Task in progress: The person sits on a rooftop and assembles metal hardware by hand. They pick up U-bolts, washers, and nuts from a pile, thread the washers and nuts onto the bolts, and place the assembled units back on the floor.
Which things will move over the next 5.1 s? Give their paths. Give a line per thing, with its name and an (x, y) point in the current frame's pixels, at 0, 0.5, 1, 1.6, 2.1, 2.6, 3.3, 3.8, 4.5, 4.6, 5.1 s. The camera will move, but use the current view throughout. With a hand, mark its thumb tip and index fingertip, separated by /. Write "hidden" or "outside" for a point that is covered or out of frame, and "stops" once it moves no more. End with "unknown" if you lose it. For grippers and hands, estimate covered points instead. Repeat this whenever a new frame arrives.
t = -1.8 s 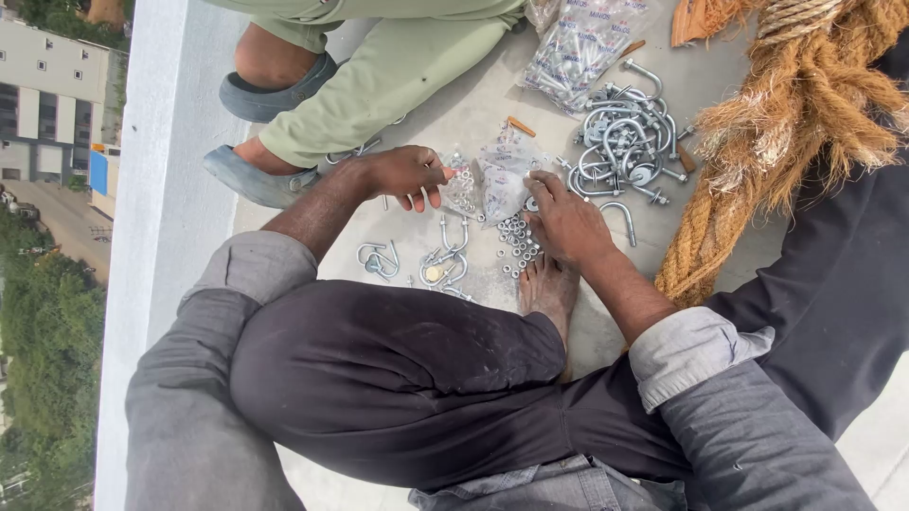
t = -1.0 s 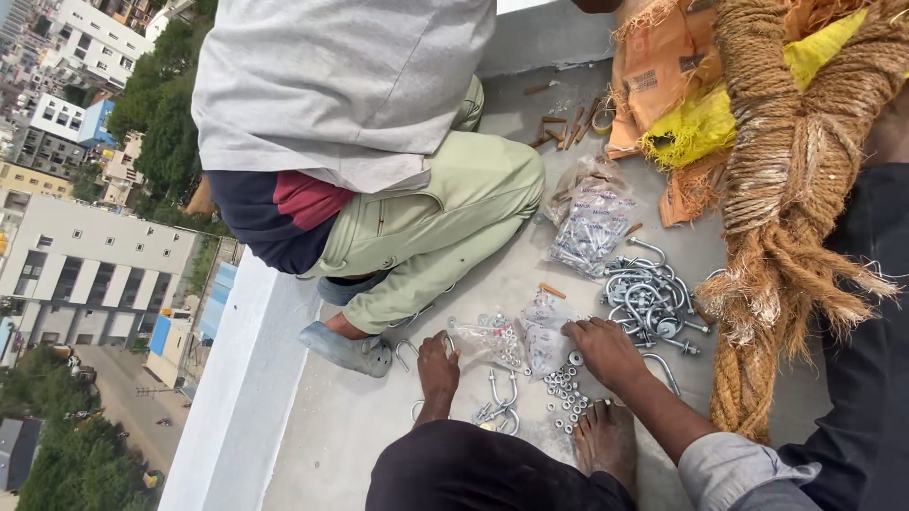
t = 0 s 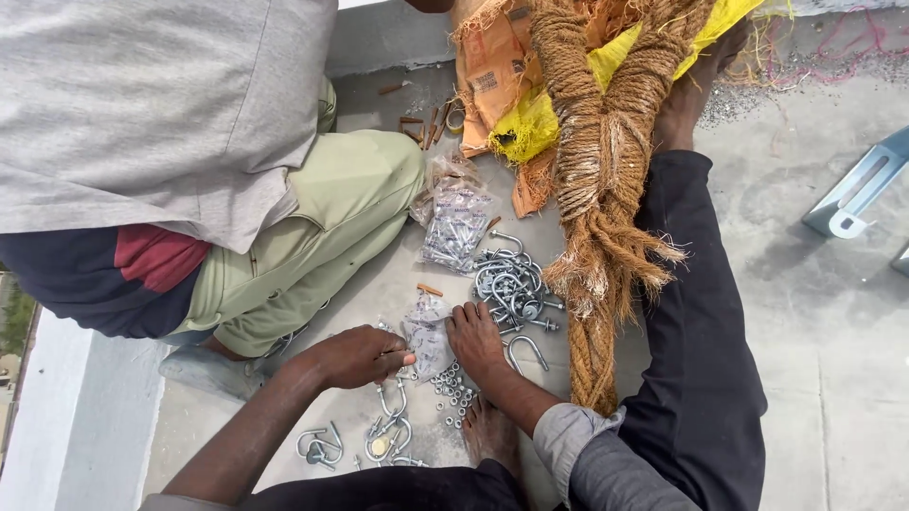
steel U-bolt: (389, 341) (432, 357) (478, 375) (474, 344) (428, 305) (437, 307) (426, 306) (430, 317) (427, 322) stops
large flat steel washer: hidden hidden hidden hidden (473, 320) (490, 323) (472, 366) (461, 334) (457, 323) (457, 326) (450, 317)
left hand: (415, 359)/(388, 375) (411, 405)/(417, 394) (473, 380)/(477, 388) (472, 344)/(481, 352) (422, 302)/(432, 297) (421, 302)/(433, 296) (412, 301)/(425, 292) (412, 306)/(425, 302) (414, 310)/(428, 309) (416, 313)/(431, 313) (419, 319)/(434, 323)
right hand: (457, 338)/(453, 322) (460, 331)/(453, 320) (450, 328)/(452, 322) (442, 344)/(442, 333) (468, 310)/(465, 315) (489, 288)/(479, 310) (474, 381)/(459, 380) (461, 341)/(456, 338) (460, 325)/(451, 313) (459, 325)/(452, 316) (447, 327)/(440, 308)

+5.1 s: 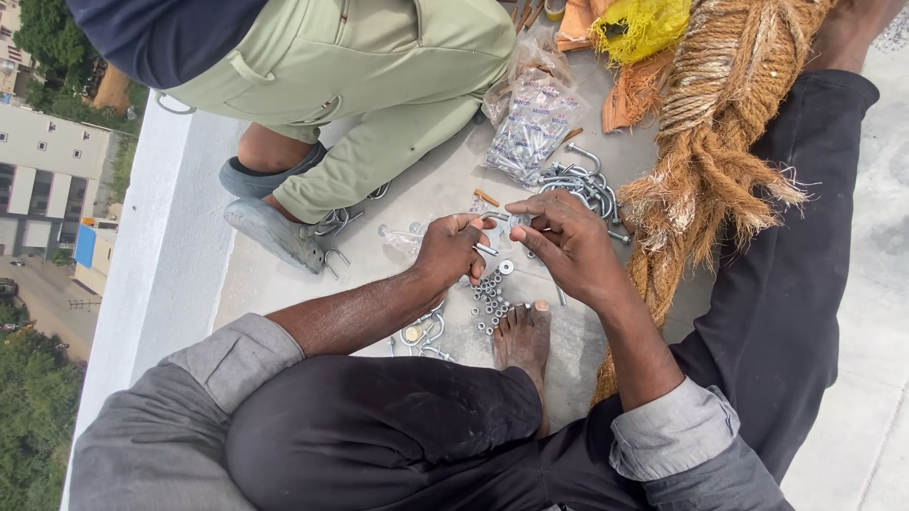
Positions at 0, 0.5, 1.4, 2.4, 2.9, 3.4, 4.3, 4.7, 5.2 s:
large flat steel washer: (518, 223) (519, 224) (488, 216) (484, 210) (483, 209) (483, 210) (482, 209) stops
small steel hex nut: hidden hidden hidden (541, 210) (529, 220) (520, 218) (522, 210) (522, 214) (519, 206)
left hand: (479, 222)/(493, 230) (485, 225)/(501, 230) (487, 223)/(490, 227) (482, 220)/(480, 219) (480, 222)/(476, 220) (477, 220)/(473, 216) (473, 214)/(469, 214) stops
right hand: (514, 233)/(508, 211) (514, 239)/(513, 210) (501, 275)/(516, 264) (534, 221)/(541, 200) (520, 232)/(534, 217) (516, 222)/(535, 222) (512, 228)/(530, 217) (517, 225)/(532, 229) (532, 217)/(527, 223)

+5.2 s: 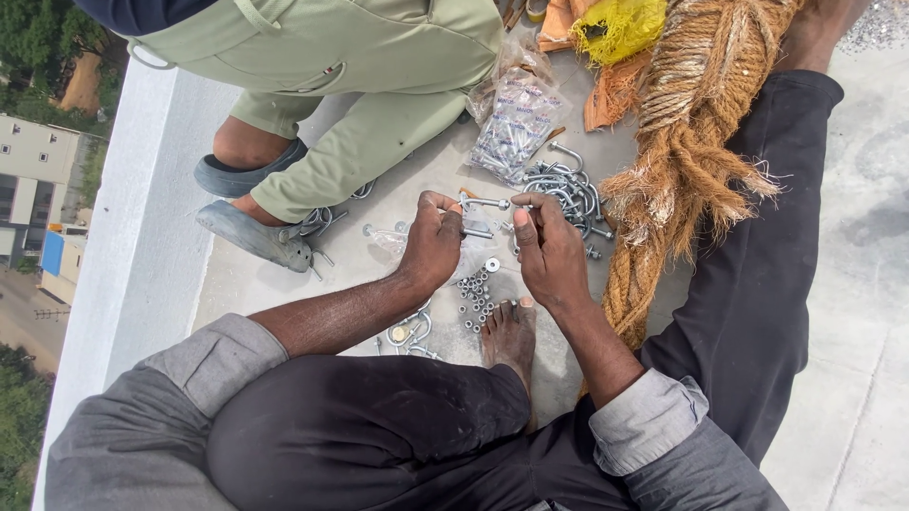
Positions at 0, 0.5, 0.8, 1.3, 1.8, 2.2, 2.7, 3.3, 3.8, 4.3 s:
steel U-bolt: (473, 214) (478, 228) (471, 213) (466, 209) (459, 201) (465, 206) stops
small steel hex nut: (503, 204) (512, 224) (500, 203) (491, 196) (480, 186) (488, 191) (488, 187) (490, 187) (484, 188) (490, 193)
right hand: (515, 214)/(511, 221) (541, 202)/(518, 220) (516, 210)/(495, 232) (537, 207)/(490, 203) (526, 208)/(489, 235) (520, 260)/(512, 245) (518, 262)/(515, 249) (506, 224)/(505, 204) (495, 234)/(496, 212) (491, 239)/(502, 221)

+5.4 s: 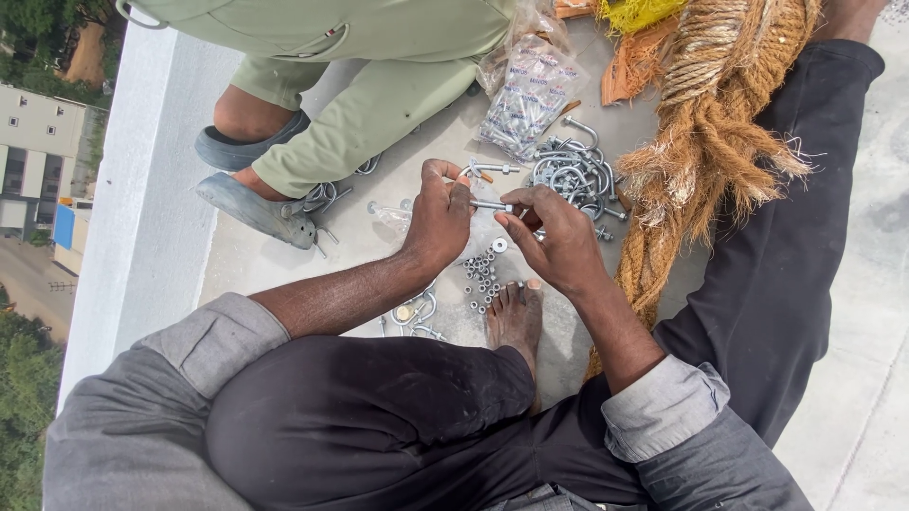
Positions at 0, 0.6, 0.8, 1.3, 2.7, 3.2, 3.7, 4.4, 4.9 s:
steel U-bolt: (479, 183) (475, 184) (474, 181) (471, 180) (476, 180) (471, 173) (474, 175) (468, 175) (461, 175)
large flat steel washer: (473, 170) (474, 170) (474, 167) (475, 164) (474, 164) (462, 162) (463, 167) (456, 170) (451, 170)
small steel hex nut: (506, 169) (501, 171) (499, 167) (494, 163) (499, 163) (487, 150) (492, 152) (487, 154) (478, 152)
small steel hex nut: (508, 207) (501, 207) (499, 202) (495, 200) (494, 200) (489, 190) (492, 191) (486, 190) (478, 188)
right hand: (493, 225)/(511, 196) (493, 227)/(517, 213) (489, 224)/(509, 206) (488, 229)/(505, 208) (502, 225)/(499, 192) (508, 234)/(509, 222) (505, 227)/(498, 197) (496, 238)/(491, 187) (516, 275)/(491, 248)

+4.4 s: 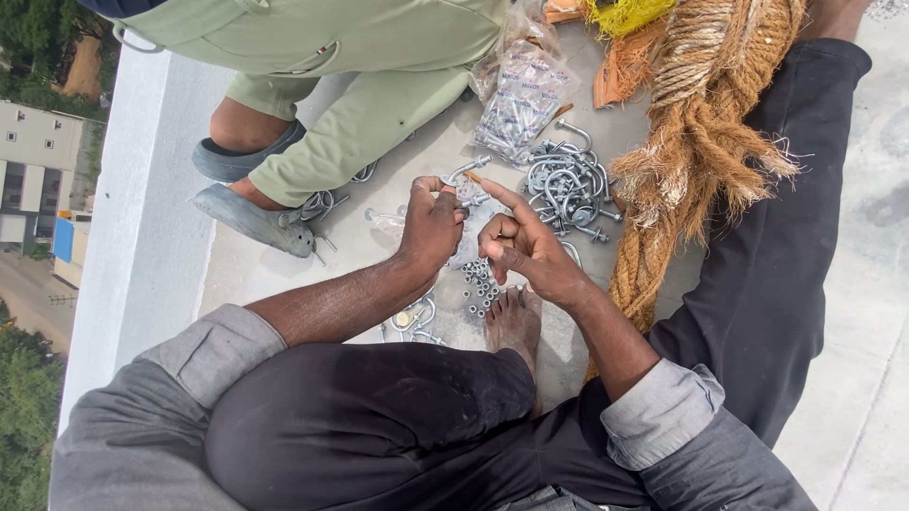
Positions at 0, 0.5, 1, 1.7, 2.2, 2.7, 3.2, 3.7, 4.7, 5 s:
steel U-bolt: (462, 183) (455, 182) (475, 209) (548, 197) (539, 213) stops
large flat steel washer: (450, 177) (445, 178) (465, 198) hidden hidden hidden hidden hidden hidden hidden
small steel hex nut: (480, 162) (472, 160) (500, 195) hidden hidden hidden hidden hidden hidden hidden
small steel hex nut: (480, 197) (472, 195) (484, 228) hidden hidden hidden hidden hidden hidden hidden
left hand: (451, 187)/(451, 190) (446, 190)/(446, 191) (463, 211)/(461, 209) (484, 221)/(467, 221) (471, 170)/(451, 156) (460, 192)/(448, 170) (427, 169)/(416, 149) (447, 196)/(444, 181) (371, 269)/(342, 266) (355, 271)/(332, 266)
right hand: (489, 245)/(484, 195) (510, 281)/(485, 255) (493, 239)/(493, 223) (549, 199)/(567, 220) (515, 269)/(533, 267) (483, 269)/(495, 260) (476, 190)/(490, 191) (481, 194)/(493, 190) (509, 289)/(495, 272) (507, 282)/(489, 261)

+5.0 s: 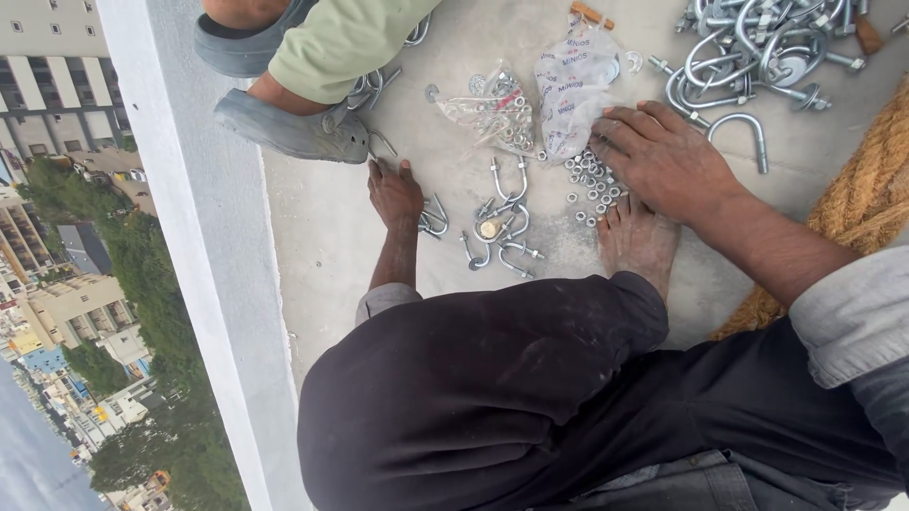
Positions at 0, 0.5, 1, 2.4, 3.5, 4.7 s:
steel U-bolt: (381, 146) (382, 152) (455, 133) (634, 63) (665, 116) (676, 147)
large flat steel washer: hidden hidden hidden hidden (722, 31) (648, 114)
left hand: (405, 162)/(377, 159) (398, 174)/(394, 167) (452, 127)/(446, 123) (597, 60)/(611, 26) (597, 104)/(607, 83) (607, 62)/(597, 119)
right hand: (626, 167)/(597, 138) (654, 145)/(621, 124) (655, 133)/(630, 123) (601, 47)/(589, 23) (750, 20)/(714, 6) (684, 111)/(661, 97)

